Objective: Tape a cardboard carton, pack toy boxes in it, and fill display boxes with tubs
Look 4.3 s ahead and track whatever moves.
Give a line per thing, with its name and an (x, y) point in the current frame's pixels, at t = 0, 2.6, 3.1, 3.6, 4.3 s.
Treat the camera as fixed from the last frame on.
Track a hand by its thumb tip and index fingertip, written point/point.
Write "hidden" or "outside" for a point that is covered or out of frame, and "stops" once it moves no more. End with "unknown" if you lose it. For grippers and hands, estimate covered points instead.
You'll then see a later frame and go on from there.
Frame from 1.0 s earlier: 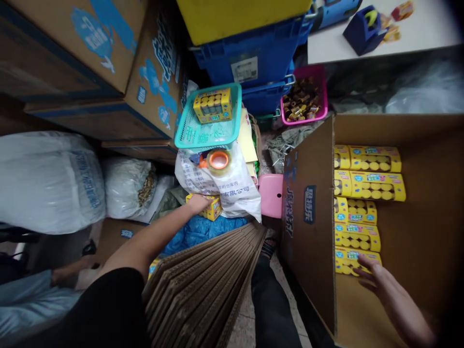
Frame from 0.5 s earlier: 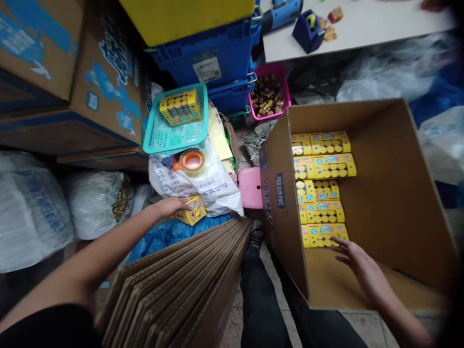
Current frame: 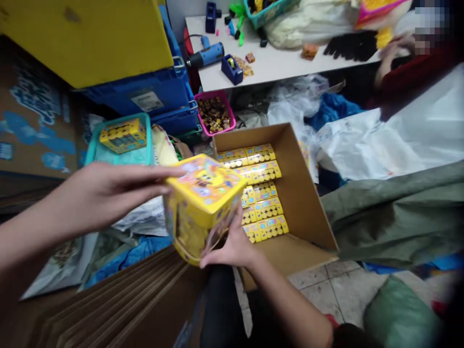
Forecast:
yellow toy box with tubs: (203, 205) hidden hidden hidden (324, 227)
right hand: (206, 261)/(241, 196) outside unknown

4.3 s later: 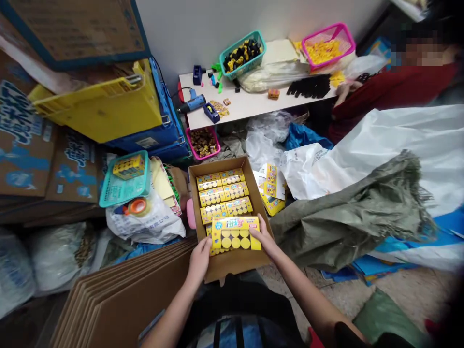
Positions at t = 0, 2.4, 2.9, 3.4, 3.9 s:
yellow toy box with tubs: (236, 235) hidden (220, 229) stops
yellow toy box with tubs: (128, 167) (226, 215) (242, 230) (246, 234) (245, 233)
left hand: (210, 238)/(212, 234) (215, 212)/(218, 207) (222, 224)/(226, 228) (214, 227)/(216, 228) (212, 226)/(216, 226)
right hand: (250, 228)/(259, 214) (232, 216)/(246, 207) (251, 223)/(249, 227) (253, 229)/(247, 229) (256, 229)/(243, 225)

